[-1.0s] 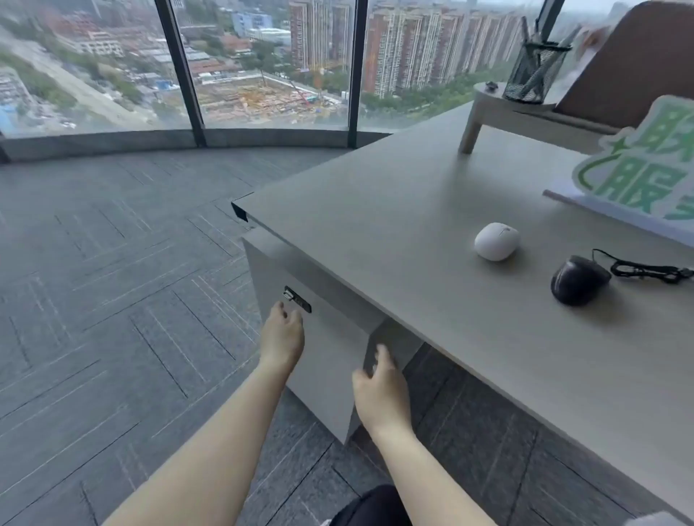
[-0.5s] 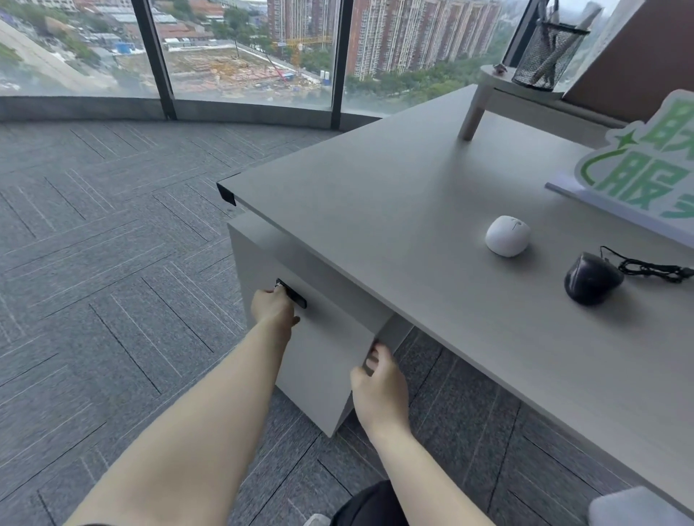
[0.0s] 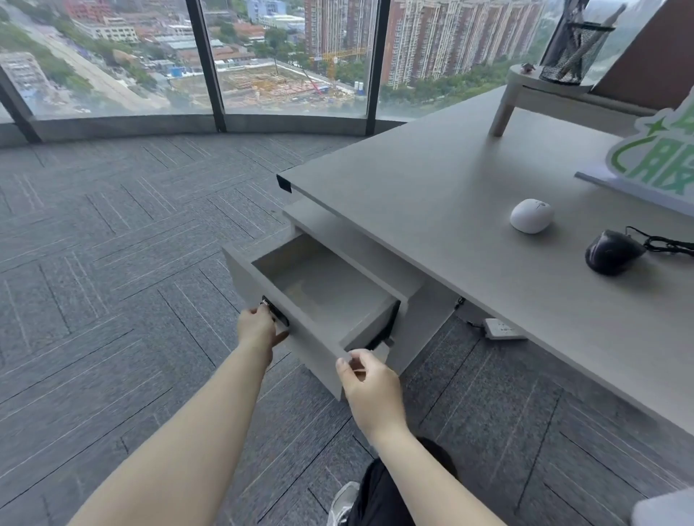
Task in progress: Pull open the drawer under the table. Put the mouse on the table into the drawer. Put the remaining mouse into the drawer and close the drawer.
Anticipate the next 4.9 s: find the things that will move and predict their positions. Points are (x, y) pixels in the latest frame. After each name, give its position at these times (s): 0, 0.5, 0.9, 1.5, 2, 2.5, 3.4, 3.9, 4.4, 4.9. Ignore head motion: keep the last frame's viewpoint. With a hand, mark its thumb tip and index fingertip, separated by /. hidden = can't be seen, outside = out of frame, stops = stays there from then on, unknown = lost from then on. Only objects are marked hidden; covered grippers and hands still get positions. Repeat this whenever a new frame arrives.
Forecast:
gray drawer: (311, 304) (272, 340) (267, 321) stops
rounded white mouse: (531, 216) (531, 216) (531, 216) (531, 216) (541, 215) (386, 206) (268, 301) hidden hidden hidden
black wired mouse: (614, 252) (614, 252) (614, 252) (614, 252) (633, 249) (575, 144) (327, 305) (342, 314) stops
left hand: (265, 308)/(269, 310) (168, 370)/(181, 370) (157, 356)/(160, 342) (536, 241)/(525, 208) (550, 228)/(533, 210) (404, 218)/(374, 190) (282, 309)/(256, 300) (296, 266)/(282, 257) outside outside
right hand: (341, 356)/(342, 363) (222, 475)/(241, 468) (272, 421)/(271, 423) (582, 261)/(619, 231) (607, 258)/(605, 249) (550, 164)/(563, 105) (330, 314)/(324, 299) (349, 268)/(339, 255) outside outside

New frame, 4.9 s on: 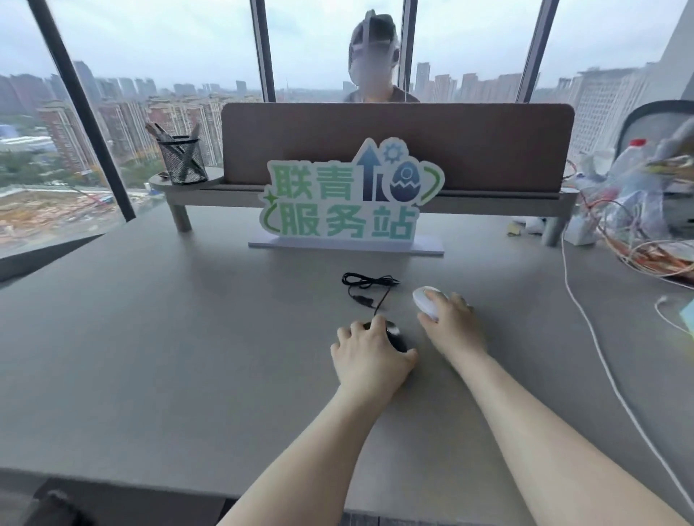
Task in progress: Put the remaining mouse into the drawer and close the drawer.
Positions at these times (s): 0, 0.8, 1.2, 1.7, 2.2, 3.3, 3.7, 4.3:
gray drawer: (49, 512) (49, 512) (49, 512) (49, 512) (49, 512) outside outside (4, 491)
black wired mouse: (388, 338) outside hidden outside outside outside outside hidden
flat white mouse: (430, 303) (75, 342) outside outside outside outside outside hidden
left hand: (410, 350)/(388, 330) outside outside outside outside outside outside outside
right hand: (423, 316)/(428, 296) (77, 362)/(88, 321) outside outside outside outside outside (28, 508)/(72, 481)

